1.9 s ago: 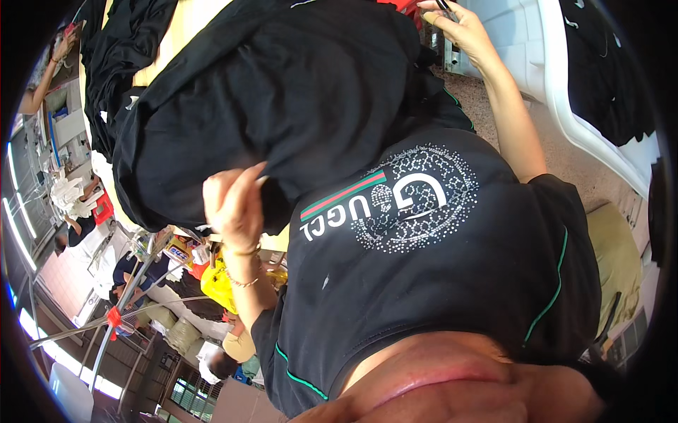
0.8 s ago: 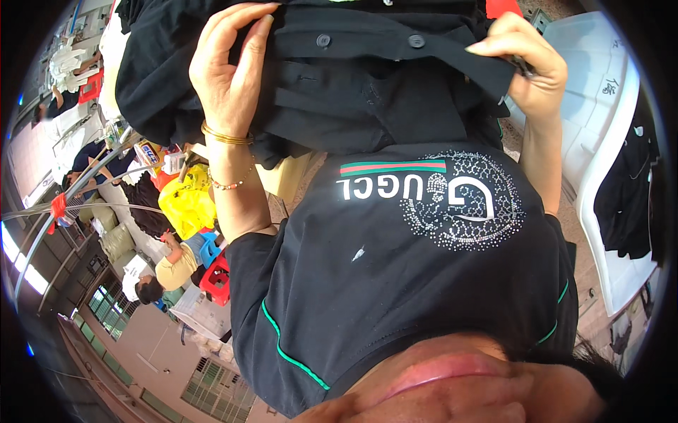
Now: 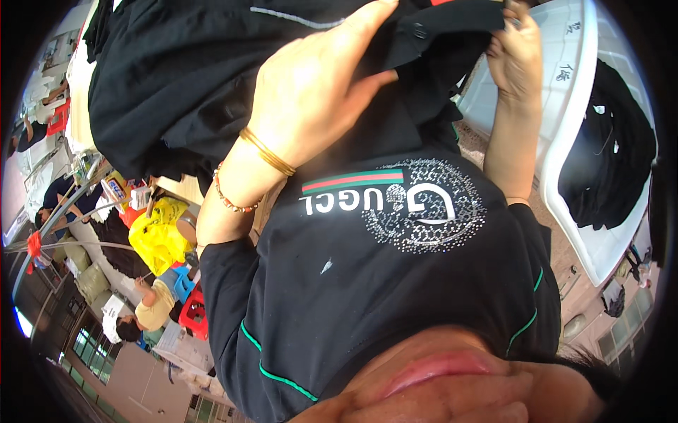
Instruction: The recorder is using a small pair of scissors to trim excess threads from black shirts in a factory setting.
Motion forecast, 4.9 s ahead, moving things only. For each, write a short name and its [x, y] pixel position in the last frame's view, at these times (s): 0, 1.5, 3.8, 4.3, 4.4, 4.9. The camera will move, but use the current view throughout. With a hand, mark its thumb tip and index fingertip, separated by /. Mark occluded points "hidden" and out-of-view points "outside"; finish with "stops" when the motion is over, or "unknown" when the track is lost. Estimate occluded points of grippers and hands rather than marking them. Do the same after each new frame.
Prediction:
small metal thread scissors: [511, 15] [362, 47] [458, 38] [432, 38] stops
black button-up shirt: [254, 69] [302, 97] [341, 93] stops
left hand: [381, 65]/[391, 16] [282, 62]/[291, 12] [378, 34]/outside [362, 28]/[372, 15] [360, 28]/[370, 16] [377, 24]/[375, 18]
right hand: [500, 26]/[487, 16] [351, 60]/[339, 16] [461, 47]/[456, 24] [426, 50]/[416, 28] [415, 46]/[404, 26] unknown

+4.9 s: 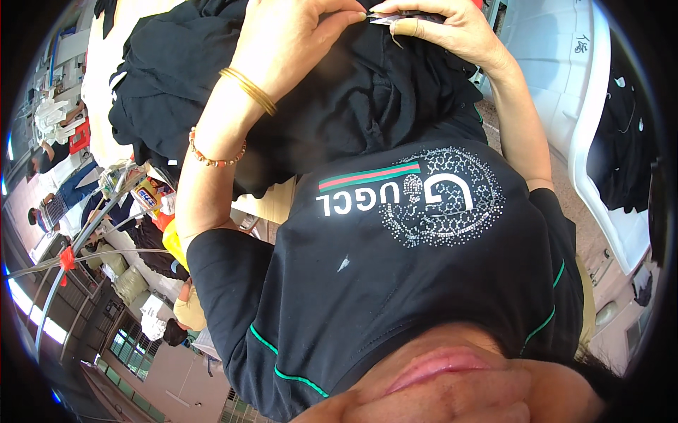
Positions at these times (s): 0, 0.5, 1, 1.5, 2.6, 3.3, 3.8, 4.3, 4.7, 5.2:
small metal thread scissors: [399, 17] [398, 15] [415, 13] hidden hidden hidden hidden outside outside outside
black button-up shirt: [334, 85] [336, 88] [239, 53] [229, 76] [258, 83] [227, 47] [339, 41] [305, 95] [327, 82] [323, 96]
left hand: [347, 16]/[346, 10] [351, 14]/[355, 11] [378, 16]/[373, 15] [437, 9]/[437, 3] unknown

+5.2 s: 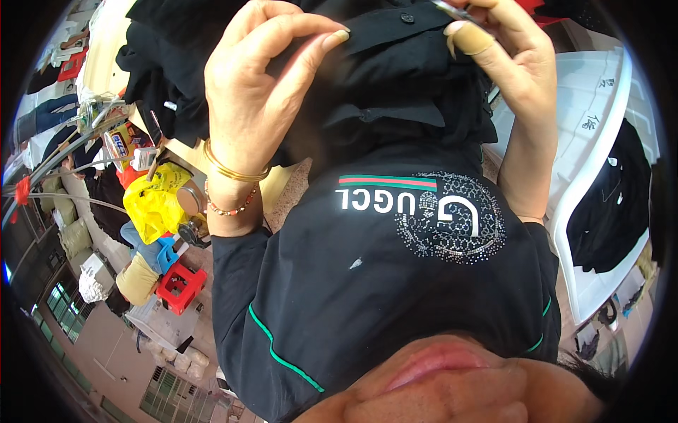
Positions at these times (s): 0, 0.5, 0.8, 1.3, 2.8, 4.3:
small metal thread scissors: [460, 14] [392, 29] [387, 31] hidden [483, 22] [413, 16]
black button-up shirt: [376, 74] [364, 87] [373, 90] [510, 74] [432, 68] [285, 93]
left hand: [328, 43]/[328, 29] [319, 32]/[318, 18] [319, 29]/[316, 17] [439, 38]/outside [393, 29]/outside [310, 48]/[305, 19]
right hand: [439, 29]/outside [382, 48]/[369, 13] [369, 42]/[352, 15] [513, 11]/outside [460, 28]/outside [394, 34]/outside

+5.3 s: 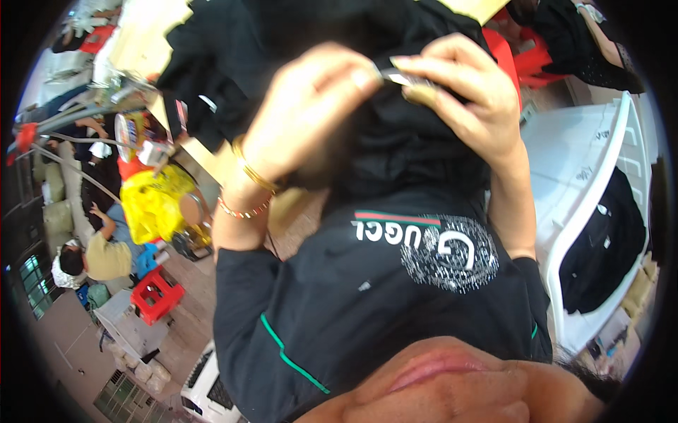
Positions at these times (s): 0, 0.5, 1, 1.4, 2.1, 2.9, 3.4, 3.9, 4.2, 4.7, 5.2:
small metal thread scissors: [411, 79] [554, 83] hidden hidden [496, 139] [618, 113] [581, 74] [482, 40] [495, 55] [457, 80] [425, 73]
black button-up shirt: [366, 106] [374, 27] outside outside hidden hidden hidden hidden hidden hidden hidden
black button-up shirt: hidden hidden [376, 102] [424, 126] [346, 111] [458, 115] [426, 107] [361, 107] [394, 111] [382, 122] [389, 125]
right hand: [412, 90]/[402, 60] [545, 94]/[551, 70] [533, 94]/[537, 77] [517, 111]/[520, 93] [470, 146]/[479, 112] [602, 99]/[601, 83] [562, 66]/[559, 57] [472, 42]/[470, 32] [464, 45]/[471, 25] [430, 91]/[437, 45] [416, 83]/[413, 48]

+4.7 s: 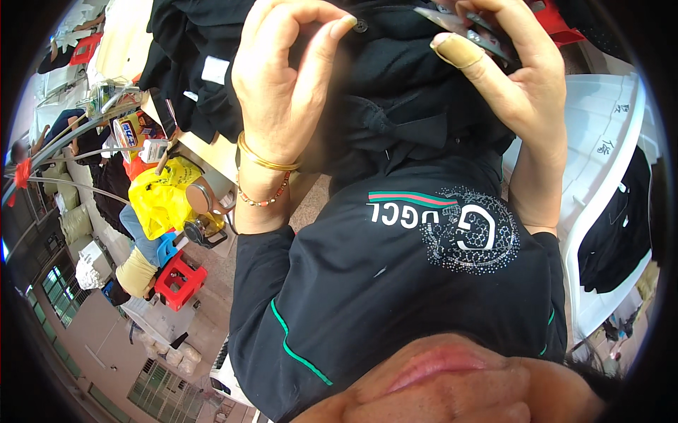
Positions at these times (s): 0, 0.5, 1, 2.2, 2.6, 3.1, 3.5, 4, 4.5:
small metal thread scissors: [466, 31] [425, 24] [389, 27] [543, 28] [495, 30] [456, 8] [478, 15] [430, 28] [397, 30]
black button-up shirt: [381, 85] [388, 87] [370, 89] [443, 71] [397, 60] [394, 70] [411, 77] [371, 88] [355, 99]
left hand: [334, 23]/[328, 11] [362, 39]/[346, 8] [359, 35]/[325, 20] [410, 36]/outside outside outside [365, 77]/[370, 9] [312, 29]/[323, 9] [300, 36]/[332, 29]
right hand: [433, 45]/outside [415, 36]/outside [397, 40]/outside [510, 21]/outside [466, 38]/outside [450, 18]/outside [451, 16]/outside [410, 52]/outside [387, 50]/outside

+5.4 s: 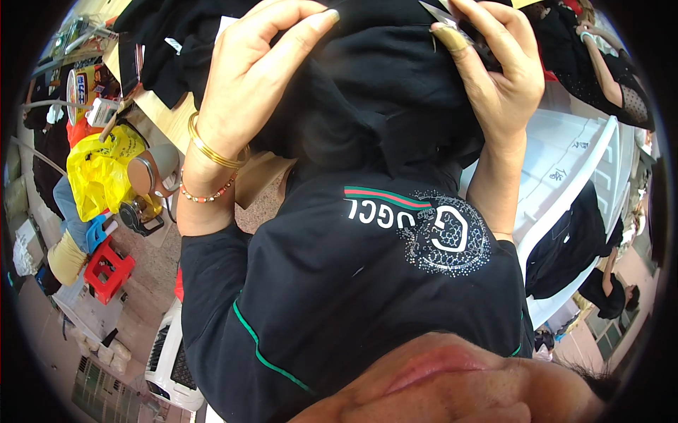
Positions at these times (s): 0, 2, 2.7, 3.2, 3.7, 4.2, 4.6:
small metal thread scissors: [449, 23] hidden [480, 131] [469, 121] [490, 123] [513, 126] [488, 98]
black button-up shirt: hidden [431, 95] [445, 126] [435, 121] [439, 122] [473, 90] [394, 68]
left hand: [307, 30]/[309, 25] [488, 21]/[491, 14] [466, 100]/[470, 92] [467, 96]/[469, 89] [471, 97]/[475, 95] outside outside
right hand: [429, 30]/outside [574, 142]/[579, 125] [472, 133]/[481, 115] [466, 126]/[476, 108] [465, 122]/[474, 108] [497, 123]/[519, 105] [471, 103]/[491, 74]

